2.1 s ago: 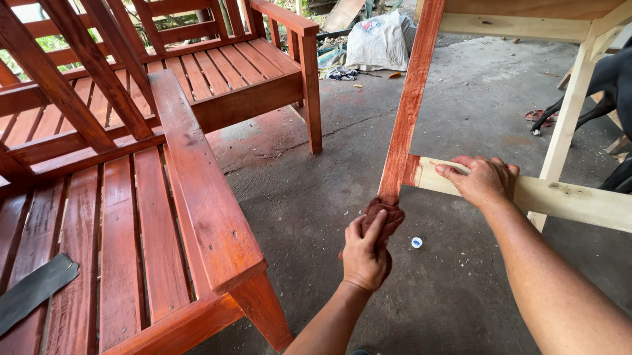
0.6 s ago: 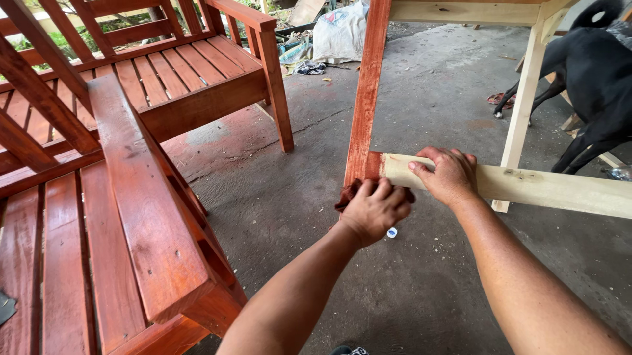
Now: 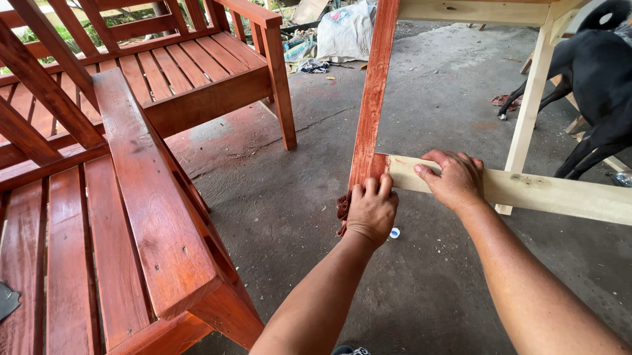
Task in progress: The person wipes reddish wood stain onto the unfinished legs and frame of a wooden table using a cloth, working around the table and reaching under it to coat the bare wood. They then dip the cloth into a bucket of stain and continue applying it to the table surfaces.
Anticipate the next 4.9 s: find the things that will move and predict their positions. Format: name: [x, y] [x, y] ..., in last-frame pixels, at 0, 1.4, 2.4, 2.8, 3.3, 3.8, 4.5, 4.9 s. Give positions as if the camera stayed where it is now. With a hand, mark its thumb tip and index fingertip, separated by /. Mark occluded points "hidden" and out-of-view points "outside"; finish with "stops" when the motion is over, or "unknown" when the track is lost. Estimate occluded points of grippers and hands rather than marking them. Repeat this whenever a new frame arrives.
red-stained cloth: [346, 206] [366, 211] [356, 215] [356, 216] [358, 214] [356, 240] [354, 162] [354, 180]
partly stained wooden table: [479, 168] [463, 168] stops
left hand: [388, 206]/[386, 200] [388, 232]/[389, 223] [383, 242]/[381, 234] [391, 242]/[390, 236] [387, 227]/[383, 221] [384, 256]/[381, 250] [343, 179]/[347, 153] [362, 210]/[351, 180]
right hand: [416, 168]/[425, 163] [412, 183]/[422, 178] [410, 179]/[419, 172] [408, 181]/[418, 174] [410, 178]/[420, 171] [411, 179]/[421, 172] [414, 177]/[423, 170] [411, 180]/[421, 176]

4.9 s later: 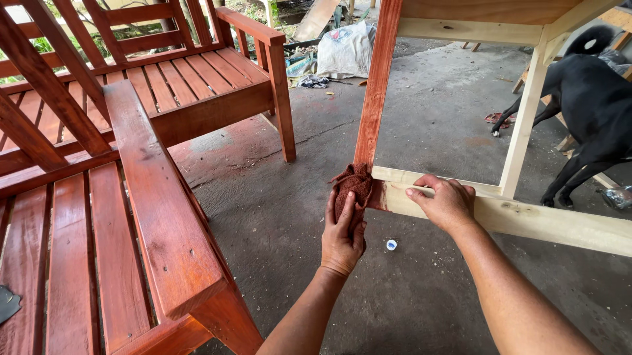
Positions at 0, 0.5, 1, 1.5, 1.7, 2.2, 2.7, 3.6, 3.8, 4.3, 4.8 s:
red-stained cloth: [353, 191] [363, 116] [352, 196] [369, 154] [373, 134] [384, 66] [386, 60] outside outside outside [399, 17]
partly stained wooden table: [454, 182] [452, 184] [445, 182] [448, 187] [445, 187] [444, 186] [440, 187] stops
left hand: [360, 221]/[350, 192] [376, 150]/[352, 117] [360, 227]/[342, 197] [379, 175]/[378, 148] [383, 152]/[382, 123] [394, 92]/[395, 54] [396, 83]/[398, 45] outside outside [409, 4]/outside [391, 62]/[397, 13]
right hand: [407, 192]/[417, 188] [404, 198]/[415, 195] [403, 196]/[410, 190] [401, 212]/[411, 203] [400, 218]/[409, 210] [397, 228]/[406, 226] [395, 237]/[404, 236] [387, 292]/[397, 283] [388, 291]/[397, 285] [388, 281]/[395, 279] [391, 268]/[398, 270]

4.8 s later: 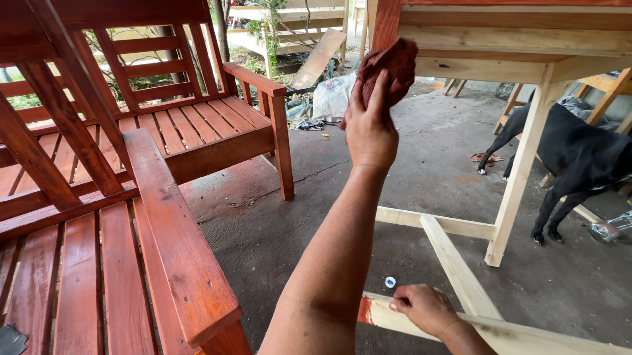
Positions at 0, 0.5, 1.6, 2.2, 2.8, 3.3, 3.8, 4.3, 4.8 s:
red-stained cloth: [387, 75] [370, 156] [360, 156] [359, 156] [352, 212] [354, 187] [358, 216] [354, 156] [348, 176]
left hand: [382, 111]/[385, 73] [367, 181]/[367, 153] [394, 181]/[387, 174] [395, 183]/[389, 173] [384, 245]/[381, 232] [387, 227]/[391, 211] [394, 246]/[390, 230] [396, 170]/[390, 166] [392, 190]/[385, 191]
right hand: [391, 305]/[399, 307] [397, 253]/[401, 252] [397, 237]/[403, 237] [392, 246]/[398, 246] [395, 245]/[396, 244] [388, 253]/[393, 253] [394, 251]/[397, 253] [389, 256]/[394, 256] [391, 267]/[397, 265]

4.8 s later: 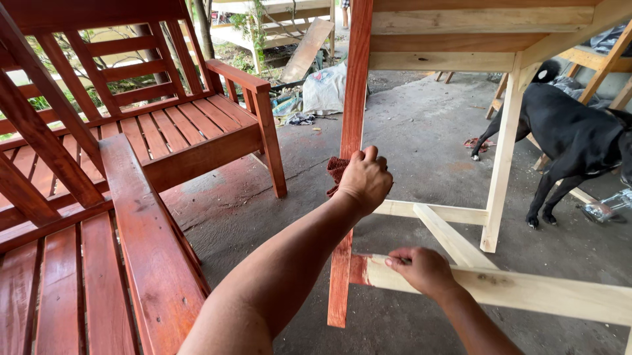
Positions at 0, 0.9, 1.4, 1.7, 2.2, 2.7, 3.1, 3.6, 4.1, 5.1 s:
red-stained cloth: [338, 173] [343, 125] [346, 98] [346, 105] [355, 72] [345, 64] [351, 70] [357, 62] [355, 83] [345, 254]
left hand: [383, 184]/[376, 185] [398, 128]/[393, 129] [404, 99]/[401, 100] [408, 100]/[404, 103] [414, 75]/[402, 74] [398, 80]/[390, 70] [399, 85]/[395, 76] [402, 69]/[398, 56] [409, 87]/[398, 73] [381, 276]/[372, 265]
right hand: [386, 262]/[392, 259] [470, 123]/[458, 120] [550, 16]/[536, 25] [547, 5]/[528, 16] [545, 8]/[524, 17] [535, 14]/[517, 21] [532, 18]/[515, 24] [539, 17]/[517, 25] [543, 8]/[517, 20] outside/[522, 13]

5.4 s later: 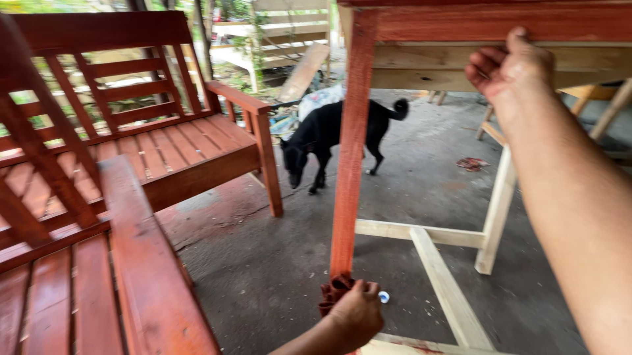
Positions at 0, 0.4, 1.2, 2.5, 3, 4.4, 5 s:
red-stained cloth: [336, 293] [335, 274] [335, 223] [392, 243] [403, 258] [440, 270] [535, 267]
left hand: [367, 325]/[360, 316] [366, 319]/[359, 311] [368, 259]/[363, 254] [372, 247]/[382, 225] [398, 259]/[391, 225] [389, 259]/[382, 263] [396, 266]/[379, 268]
right hand: [520, 21]/[505, 33] [499, 46]/[487, 63] [395, 288]/[402, 281] [394, 263]/[407, 237] [402, 263]/[406, 245] [433, 281]/[446, 252] [527, 278]/[547, 267]

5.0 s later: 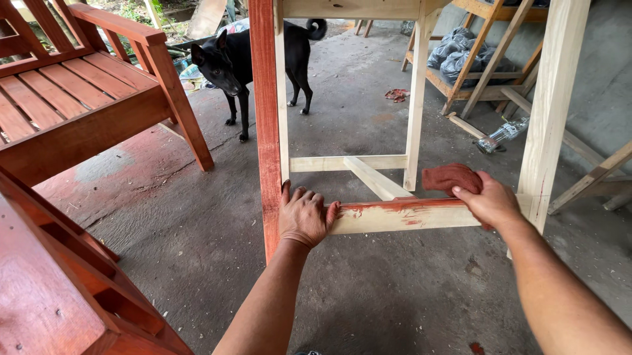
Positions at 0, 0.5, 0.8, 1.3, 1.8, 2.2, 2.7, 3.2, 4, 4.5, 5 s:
red-stained cloth: [452, 180] [358, 194] [432, 181] [483, 176] [398, 193] [489, 179] [369, 192] [512, 183] [517, 178] [452, 195] [441, 199]
left hand: [334, 201]/[319, 206] [333, 192]/[325, 201] [335, 188]/[324, 203] [356, 185]/[344, 198] [352, 192]/[343, 208] [351, 187]/[341, 203] [345, 187]/[338, 203] [349, 177]/[341, 192] stops
right hand: [446, 191]/[461, 179] [353, 205]/[370, 186] [433, 191]/[453, 182] [482, 183]/[500, 182] [406, 199]/[424, 194] [480, 187]/[502, 183] [375, 201]/[392, 192] [498, 192]/[522, 190] [510, 191]/[533, 189] [443, 210]/[460, 199] [449, 198]/[462, 187]

